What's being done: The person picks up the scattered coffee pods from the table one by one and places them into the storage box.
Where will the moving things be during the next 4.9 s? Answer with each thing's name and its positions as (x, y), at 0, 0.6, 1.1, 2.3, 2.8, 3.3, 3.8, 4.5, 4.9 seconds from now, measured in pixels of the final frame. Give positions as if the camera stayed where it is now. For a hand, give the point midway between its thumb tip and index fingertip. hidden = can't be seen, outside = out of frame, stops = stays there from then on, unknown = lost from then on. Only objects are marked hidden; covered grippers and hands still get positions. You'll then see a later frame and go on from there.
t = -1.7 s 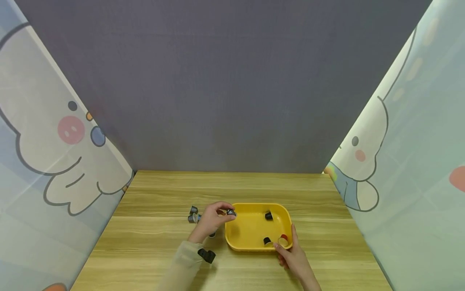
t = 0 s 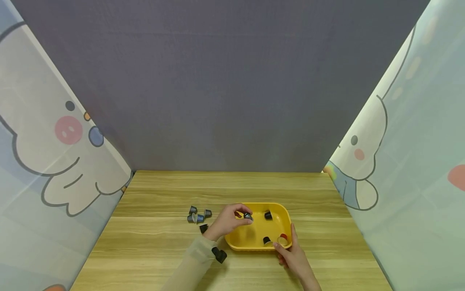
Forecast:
dark metallic coffee pod: (248, 217) (249, 217) (252, 216) (257, 216) (260, 215) (266, 213) (271, 215) (274, 228) (274, 228)
left hand: (253, 222) (254, 222) (257, 222) (262, 223) (265, 221) (270, 219) (276, 223) stops

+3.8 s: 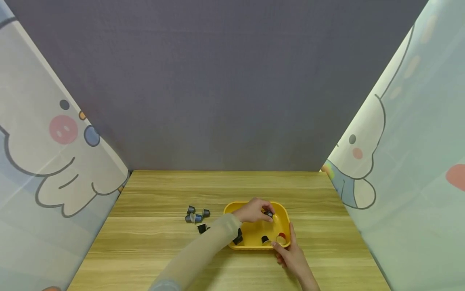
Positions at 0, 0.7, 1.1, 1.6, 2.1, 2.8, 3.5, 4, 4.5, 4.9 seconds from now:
dark metallic coffee pod: (270, 215) (272, 228) stops
left hand: (275, 222) (276, 225) (276, 224) (274, 219) (271, 218) (263, 218) (252, 218) (247, 220) (246, 221) (242, 220)

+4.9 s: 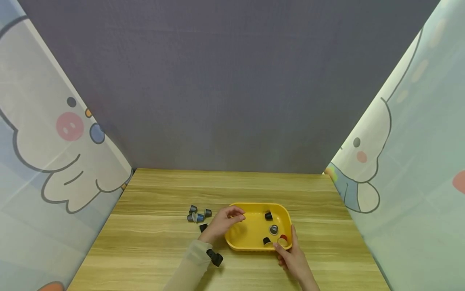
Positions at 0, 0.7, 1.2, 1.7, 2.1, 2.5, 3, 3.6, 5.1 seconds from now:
left hand: (244, 220) (237, 219) (229, 217) (222, 219) (219, 223) (219, 226) (216, 227) (212, 231) (214, 237)

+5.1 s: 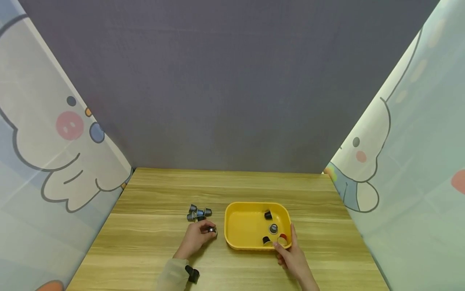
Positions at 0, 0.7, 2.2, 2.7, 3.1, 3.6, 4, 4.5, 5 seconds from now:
dark metallic coffee pod: (212, 230) (212, 224) (247, 207) (260, 209) (267, 209) (271, 211) (272, 211) (274, 214) (275, 216)
left hand: (214, 236) (214, 228) (251, 212) (264, 216) (271, 216) (275, 218) (276, 219) (278, 223) (279, 225)

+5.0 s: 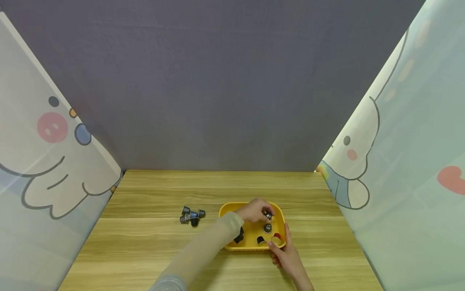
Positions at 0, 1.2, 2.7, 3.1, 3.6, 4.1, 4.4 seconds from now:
left hand: (274, 224) (274, 219) (262, 213) (252, 212) (232, 214) (218, 213) (210, 214)

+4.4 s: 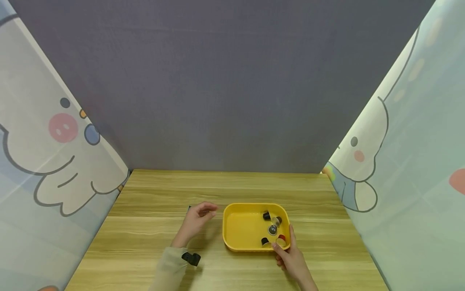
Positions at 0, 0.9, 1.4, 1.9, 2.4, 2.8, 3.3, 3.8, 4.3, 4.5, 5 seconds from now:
gray coffee pod with silver lid: (188, 219) (188, 219) (188, 219) (188, 219) (188, 220) (189, 220) (189, 218) (191, 212) (199, 212) (202, 212) (210, 214)
left hand: (214, 214) (191, 213) (185, 215) (188, 221) (189, 224) (190, 225) (189, 222) (191, 217) (197, 215) (201, 215) (211, 218)

